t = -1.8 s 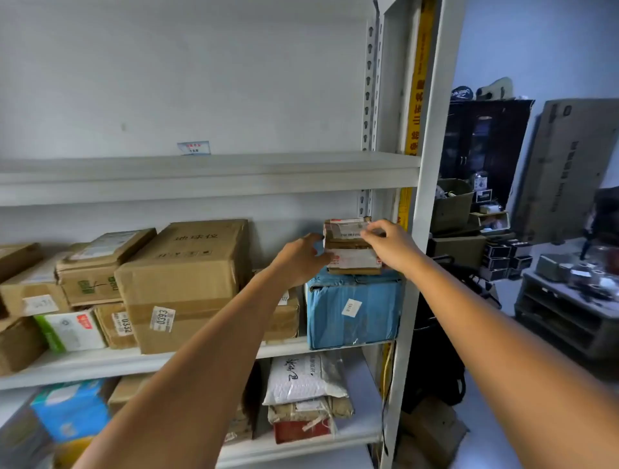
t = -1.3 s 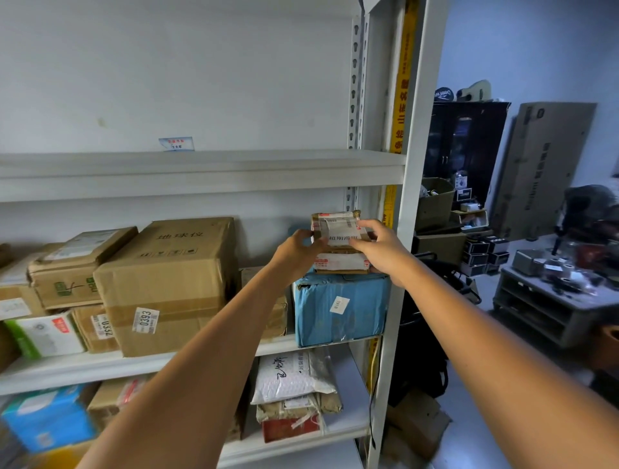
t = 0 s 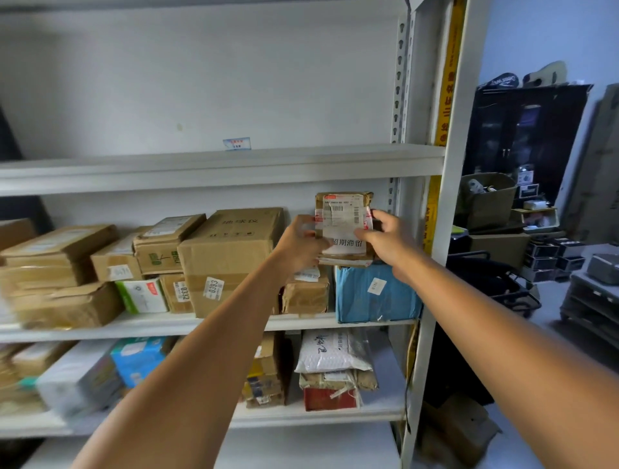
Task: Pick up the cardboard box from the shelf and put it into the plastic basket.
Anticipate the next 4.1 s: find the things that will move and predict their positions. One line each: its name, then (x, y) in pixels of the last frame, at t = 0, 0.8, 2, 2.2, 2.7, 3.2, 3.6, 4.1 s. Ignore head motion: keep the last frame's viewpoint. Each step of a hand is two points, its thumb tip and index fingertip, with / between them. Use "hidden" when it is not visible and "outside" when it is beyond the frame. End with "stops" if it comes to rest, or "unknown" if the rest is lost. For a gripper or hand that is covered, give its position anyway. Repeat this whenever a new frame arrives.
small flat cardboard box with white label: (343, 228) (101, 261) outside hidden hidden hidden hidden hidden
left hand: (332, 244)/(321, 223) (38, 299)/(20, 265) unknown
right hand: (356, 231)/(357, 214) (78, 278)/(98, 246) outside unknown

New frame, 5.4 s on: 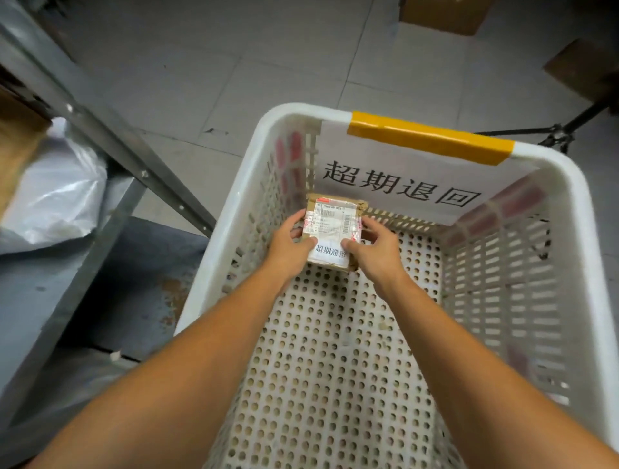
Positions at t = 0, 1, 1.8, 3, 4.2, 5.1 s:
right hand: (345, 244)/(355, 218) (368, 238)/(372, 216) unknown

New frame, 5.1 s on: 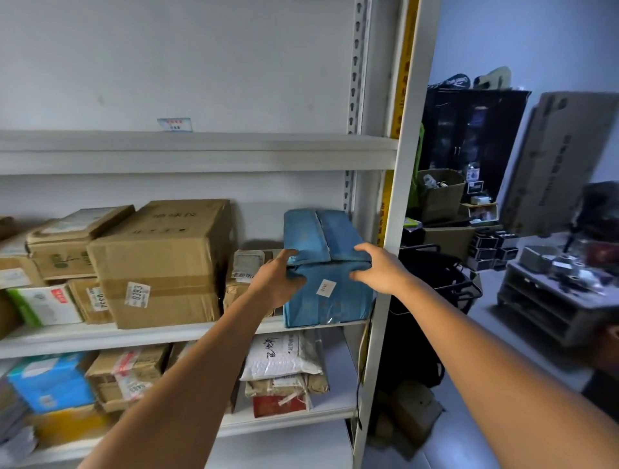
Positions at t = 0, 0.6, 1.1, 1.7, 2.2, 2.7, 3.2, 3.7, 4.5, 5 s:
blue cardboard box: (326, 269) (327, 290) (329, 290) (330, 296) (342, 297) (353, 294) (352, 291) (317, 292) (297, 295) (322, 283)
left hand: (303, 277)/(295, 250) (302, 307)/(296, 269) (303, 324)/(285, 276) (296, 317)/(284, 271) (297, 328)/(288, 265) (315, 333)/(287, 257) (322, 326)/(293, 250) (275, 322)/(272, 269) (254, 319)/(255, 274) (287, 311)/(280, 267)
right hand: (347, 274)/(355, 247) (349, 299)/(362, 268) (349, 320)/(372, 280) (361, 313)/(382, 273) (385, 317)/(393, 272) (406, 319)/(406, 275) (398, 316)/(404, 271) (356, 323)/(377, 269) (329, 326)/(354, 273) (352, 309)/(365, 271)

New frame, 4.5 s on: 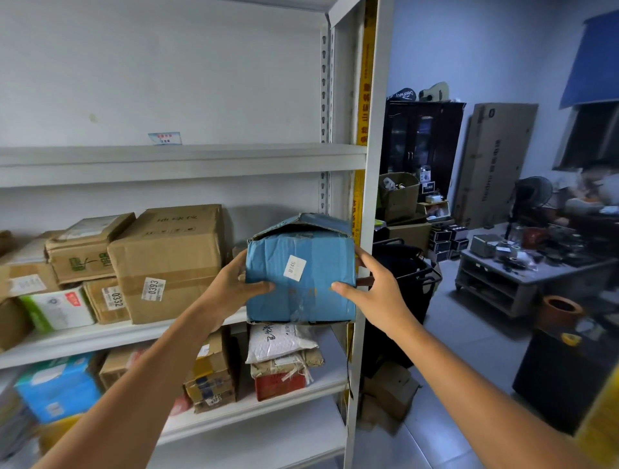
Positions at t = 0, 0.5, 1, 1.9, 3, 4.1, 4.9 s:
blue cardboard box: (301, 270) (315, 264) (322, 258) (323, 254) (323, 254) (323, 254) hidden
small brown cardboard box with shipping label: (246, 270) (246, 270) (246, 270) (246, 270) (252, 276) (180, 344) outside
left hand: (272, 287)/(269, 253) (292, 286)/(283, 251) (310, 286)/(293, 250) (228, 306)/(224, 291) (249, 293)/(233, 280) (170, 381)/(157, 349) outside
right hand: (333, 283)/(347, 244) (344, 278)/(351, 248) (351, 275)/(357, 248) (278, 277)/(285, 261) (253, 276)/(264, 263) (195, 355)/(214, 312) outside

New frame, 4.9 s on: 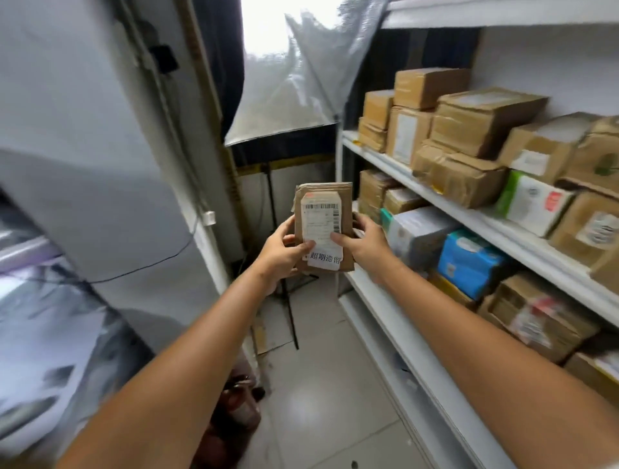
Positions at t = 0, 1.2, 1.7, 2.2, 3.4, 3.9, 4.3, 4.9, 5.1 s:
small brown cardboard box with shipping label: (324, 227) outside outside outside outside outside outside stops
left hand: (317, 243)/(303, 214) outside outside unknown
right hand: (331, 236)/(340, 218) outside outside outside outside outside outside outside outside

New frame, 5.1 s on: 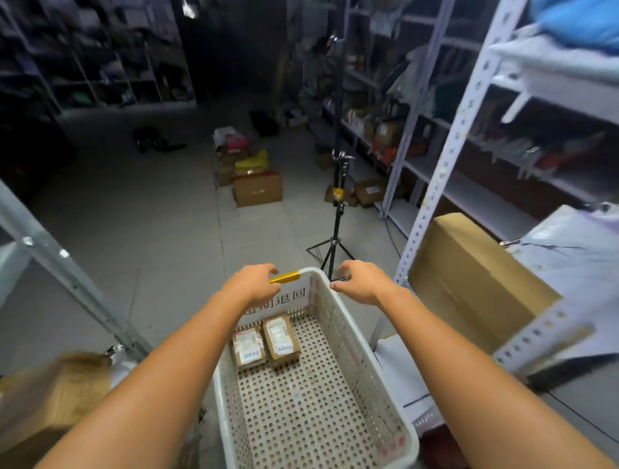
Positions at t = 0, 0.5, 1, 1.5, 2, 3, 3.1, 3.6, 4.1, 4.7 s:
left hand: (280, 283)/(277, 269) (468, 367)/(457, 336) outside unknown
right hand: (329, 283)/(340, 272) (578, 411)/(575, 382) outside unknown

